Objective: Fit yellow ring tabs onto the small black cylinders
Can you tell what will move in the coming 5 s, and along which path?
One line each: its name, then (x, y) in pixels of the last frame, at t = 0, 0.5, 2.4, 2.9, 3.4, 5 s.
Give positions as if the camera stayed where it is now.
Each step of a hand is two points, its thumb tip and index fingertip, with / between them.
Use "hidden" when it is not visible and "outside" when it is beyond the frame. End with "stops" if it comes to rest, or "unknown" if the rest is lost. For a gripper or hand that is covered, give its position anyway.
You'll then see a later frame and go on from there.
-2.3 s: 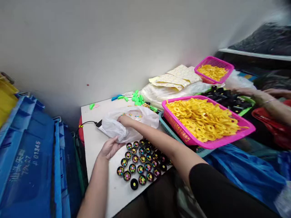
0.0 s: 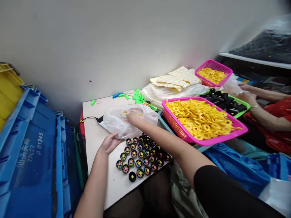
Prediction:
right hand: (128, 119)/(126, 118) (124, 121)/(122, 119) (126, 112)/(128, 109) (124, 114)/(125, 111) unknown

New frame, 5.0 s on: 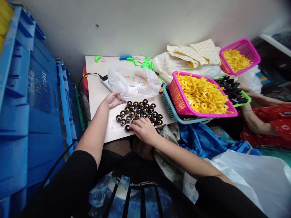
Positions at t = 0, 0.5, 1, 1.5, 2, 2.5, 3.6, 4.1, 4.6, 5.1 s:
small pink scoop: hidden (136, 115) (135, 79) (135, 81) (135, 83) (130, 126) (162, 109) (139, 76) stops
thin white plastic bag of beads: (134, 83) (134, 81) (130, 86) (130, 87) (130, 85) (133, 83) (130, 82) (127, 77) (133, 79) (133, 79)
left hand: (121, 93)/(126, 91) (120, 93)/(126, 91) (120, 93)/(124, 92) (120, 94)/(124, 92) (120, 93)/(125, 91) (120, 92)/(125, 90) (119, 91)/(124, 88) (118, 82)/(122, 82) (125, 74)/(125, 75) (127, 131)/(121, 128)
right hand: (132, 128)/(130, 127) (136, 117)/(132, 114) (133, 77)/(134, 75) (133, 82)/(129, 82) (136, 81)/(135, 80) (132, 127)/(130, 125) (167, 110)/(164, 105) (156, 82)/(152, 82) (181, 119)/(175, 116) (208, 124)/(203, 120)

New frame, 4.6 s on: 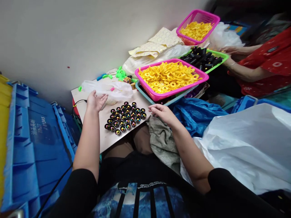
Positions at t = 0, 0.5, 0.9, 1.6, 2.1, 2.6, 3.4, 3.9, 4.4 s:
small black cylinder: (118, 132) (118, 132) (118, 134) (118, 139) (136, 150) (136, 149) (134, 153) (134, 153) hidden
yellow ring tab: hidden hidden hidden (144, 127) (157, 138) (138, 147) (136, 153) (135, 151) (139, 152)
left hand: (95, 94)/(98, 94) (117, 136)/(112, 136) (120, 133)/(115, 131) (121, 142)/(120, 135) (139, 154)/(141, 145) (137, 152)/(138, 139) (139, 157)/(133, 143) (136, 157)/(134, 140) (146, 158)/(145, 145)
right hand: (151, 108)/(148, 108) (169, 103)/(166, 101) (156, 91)/(156, 89) (142, 119)/(142, 119) (153, 140)/(154, 139) (139, 146)/(142, 143) (136, 152)/(131, 149) (135, 151)/(135, 150) (137, 147)/(132, 141)

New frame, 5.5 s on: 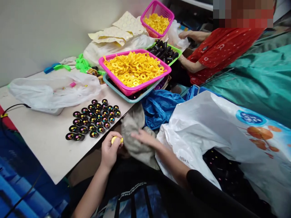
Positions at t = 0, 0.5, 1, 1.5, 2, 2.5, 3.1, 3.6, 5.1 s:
yellow ring tab: (116, 140) (129, 130) hidden hidden hidden hidden hidden hidden hidden
yellow ring tab: hidden hidden hidden hidden hidden hidden hidden (114, 112) (113, 152)
grey-green woven sack: (138, 136) (134, 151) (137, 153) (138, 154) (129, 153) (124, 147) stops
left hand: (118, 137)/(120, 137) (127, 128)/(130, 129) (137, 132)/(138, 124) (137, 132)/(135, 129) (110, 136)/(112, 136) (108, 152)/(109, 154) (95, 148)/(97, 147) (97, 139)/(91, 136) (116, 154)/(107, 138)
right hand: (128, 138)/(128, 134) (134, 132)/(133, 135) (143, 142)/(142, 139) (142, 137)/(142, 134) (127, 125)/(126, 122) (106, 144)/(106, 148) (126, 87)/(125, 87) (116, 113)/(114, 106) (109, 147)/(106, 149)

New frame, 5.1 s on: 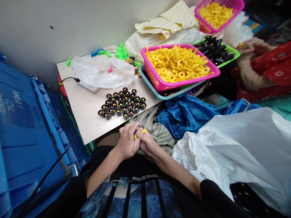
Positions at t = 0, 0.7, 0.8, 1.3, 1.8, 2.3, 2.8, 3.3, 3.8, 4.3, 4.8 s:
yellow ring tab: (138, 135) (143, 132) (144, 134) (141, 133) (140, 130) (137, 131) (141, 133) hidden hidden hidden hidden
grey-green woven sack: (157, 130) (157, 130) (157, 130) (157, 130) (157, 130) (157, 130) (157, 130) (152, 144) (153, 141) (142, 143) (142, 143)
left hand: (139, 138)/(137, 121) (146, 139)/(142, 130) (146, 140)/(143, 130) (142, 138)/(142, 128) (140, 134)/(144, 125) (135, 133)/(137, 127) (140, 137)/(142, 127) (151, 131)/(145, 121) (145, 148)/(147, 146) (110, 121)/(109, 122) (110, 117)/(103, 117)
right hand: (136, 129)/(131, 131) (140, 127)/(133, 127) (141, 126)/(133, 128) (138, 125)/(130, 126) (140, 124)/(130, 121) (148, 119)/(130, 121) (142, 131)/(135, 120) (157, 137)/(158, 138) (160, 125)/(158, 121) (167, 83)/(167, 84) (171, 68)/(174, 74)

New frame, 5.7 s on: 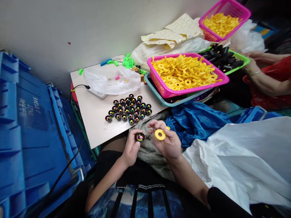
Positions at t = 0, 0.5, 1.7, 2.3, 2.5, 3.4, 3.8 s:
small black cylinder: (140, 137) (140, 138) hidden (141, 146) (160, 129) hidden hidden
yellow ring tab: (160, 134) (142, 137) (139, 138) (147, 147) (164, 133) hidden hidden
left hand: (138, 141)/(141, 132) (142, 143)/(143, 132) (139, 141)/(143, 129) (153, 158)/(152, 142) (137, 135)/(135, 130) (127, 124)/(128, 121) (131, 123)/(129, 120)
right hand: (163, 128)/(156, 128) (146, 132)/(141, 118) (156, 126)/(136, 135) (146, 145)/(135, 132) (160, 133)/(159, 121) (169, 112)/(167, 110) (182, 79)/(180, 80)

